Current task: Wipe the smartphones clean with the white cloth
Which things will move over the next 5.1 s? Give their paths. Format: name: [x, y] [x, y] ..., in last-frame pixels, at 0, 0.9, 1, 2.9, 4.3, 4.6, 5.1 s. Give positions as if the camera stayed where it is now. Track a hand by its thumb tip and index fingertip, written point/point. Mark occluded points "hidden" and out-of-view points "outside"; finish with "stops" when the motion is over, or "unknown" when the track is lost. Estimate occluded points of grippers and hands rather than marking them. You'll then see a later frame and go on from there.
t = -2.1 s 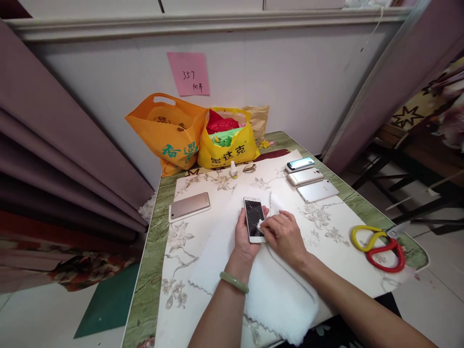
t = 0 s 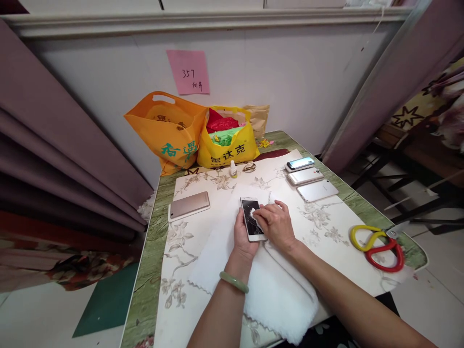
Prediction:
white cloth: [262, 276] [262, 276] [264, 276] [263, 277] [266, 274] [269, 272] [276, 270]
left hand: [244, 208]/[254, 205] [246, 208]/[258, 206] [246, 208]/[257, 206] [252, 208]/[258, 206] [244, 208]/[249, 206] [254, 210]/[250, 206] [245, 207]/[253, 205]
right hand: [256, 215]/[255, 217] [252, 230]/[251, 233] [250, 218]/[249, 220] [254, 212]/[252, 215] [276, 225]/[275, 228] [273, 209]/[270, 210] [264, 218]/[262, 216]

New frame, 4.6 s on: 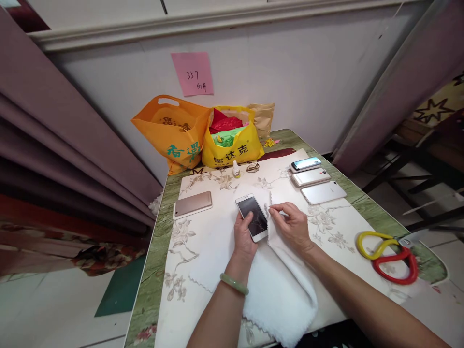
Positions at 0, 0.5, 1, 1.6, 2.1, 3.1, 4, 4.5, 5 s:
white smartphone with black screen: [253, 217] [256, 216] [262, 216] [262, 220] [265, 221] [266, 224] [266, 225] [262, 222] [262, 221]
white cloth: [265, 276] [273, 273] [278, 274] [278, 276] stops
left hand: [253, 212]/[250, 207] [245, 208]/[254, 206] [253, 209]/[259, 207] [254, 209]/[262, 208] [258, 212]/[262, 210] [262, 213]/[264, 212] [262, 214]/[265, 213] [255, 210]/[264, 209] [254, 210]/[263, 209]
right hand: [271, 212]/[269, 213] [264, 220]/[262, 218] [266, 224]/[262, 223] [269, 219]/[267, 218] [267, 227]/[264, 227] [274, 217]/[270, 214] [278, 212]/[272, 205] [278, 210]/[273, 205] [277, 212]/[273, 209]

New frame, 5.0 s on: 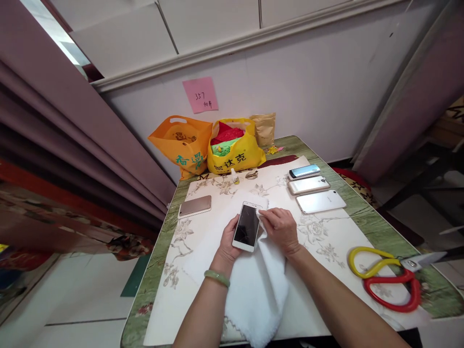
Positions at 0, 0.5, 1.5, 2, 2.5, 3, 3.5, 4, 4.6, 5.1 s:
right hand: [260, 219]/[258, 215] [256, 224]/[254, 222] [249, 235]/[246, 234] [246, 240]/[244, 239] [246, 244]/[244, 245] [248, 241]/[246, 241] [262, 218]/[259, 214] [247, 247]/[238, 246] [258, 224]/[251, 219] [255, 226]/[248, 222]

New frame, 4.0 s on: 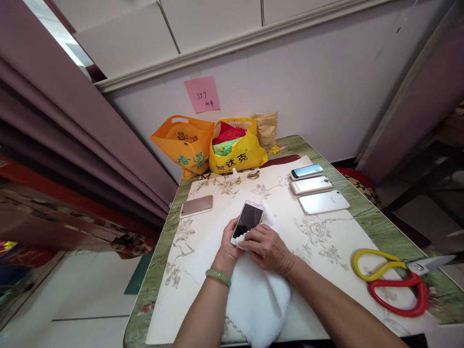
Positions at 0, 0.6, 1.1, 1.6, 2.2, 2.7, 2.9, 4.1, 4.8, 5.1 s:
white smartphone with black screen: [247, 224] [250, 231] [250, 233] [250, 230] [249, 227] [250, 230] [248, 226] [251, 226] stops
right hand: [249, 248]/[239, 246] [259, 225]/[253, 219] [257, 226]/[249, 222] [246, 245]/[237, 245] [247, 243]/[240, 242] [265, 215]/[264, 211] [259, 223]/[259, 221] [268, 211]/[269, 210] [250, 245]/[248, 247] [274, 211]/[273, 212]

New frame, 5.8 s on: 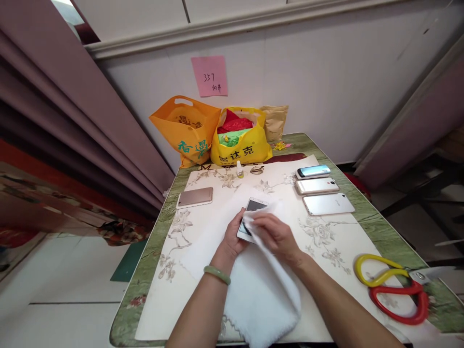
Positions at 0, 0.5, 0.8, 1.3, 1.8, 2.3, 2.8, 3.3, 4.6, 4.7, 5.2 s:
white smartphone with black screen: [252, 220] [253, 219] [253, 231] [253, 230] [252, 224] [252, 219] [253, 219] [252, 220] [254, 226] [254, 222] [255, 230]
left hand: [247, 210]/[256, 210] [248, 210]/[258, 212] [253, 214]/[260, 217] [252, 212]/[260, 217] [247, 209]/[256, 214] [246, 209]/[255, 213] [247, 209]/[257, 214] [248, 209]/[258, 213] [250, 211]/[259, 215] [247, 209]/[257, 212] [256, 215]/[261, 215]
right hand: [267, 226]/[260, 220] [256, 230]/[254, 225] [267, 217]/[266, 213] [264, 220]/[262, 216] [258, 228]/[255, 221] [249, 239]/[246, 240] [251, 234]/[252, 223] [256, 230]/[259, 227] [264, 221]/[261, 216] [252, 238]/[248, 235] [272, 213]/[269, 206]

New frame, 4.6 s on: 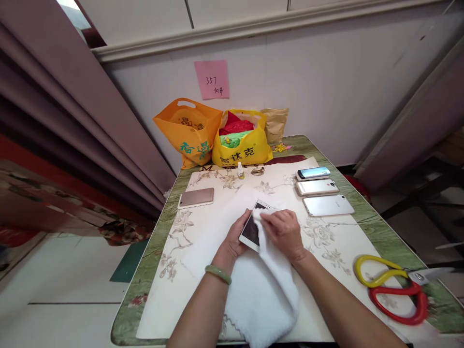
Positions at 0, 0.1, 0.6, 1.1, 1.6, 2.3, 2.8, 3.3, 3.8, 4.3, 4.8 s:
right hand: [264, 220]/[261, 216] [253, 237]/[249, 234] [272, 213]/[269, 206] [255, 236]/[254, 233] [260, 226]/[260, 226] [255, 240]/[253, 240] [254, 240]/[252, 241] [257, 231]/[256, 230] [270, 214]/[270, 213] [259, 228]/[257, 228] [253, 236]/[250, 236]

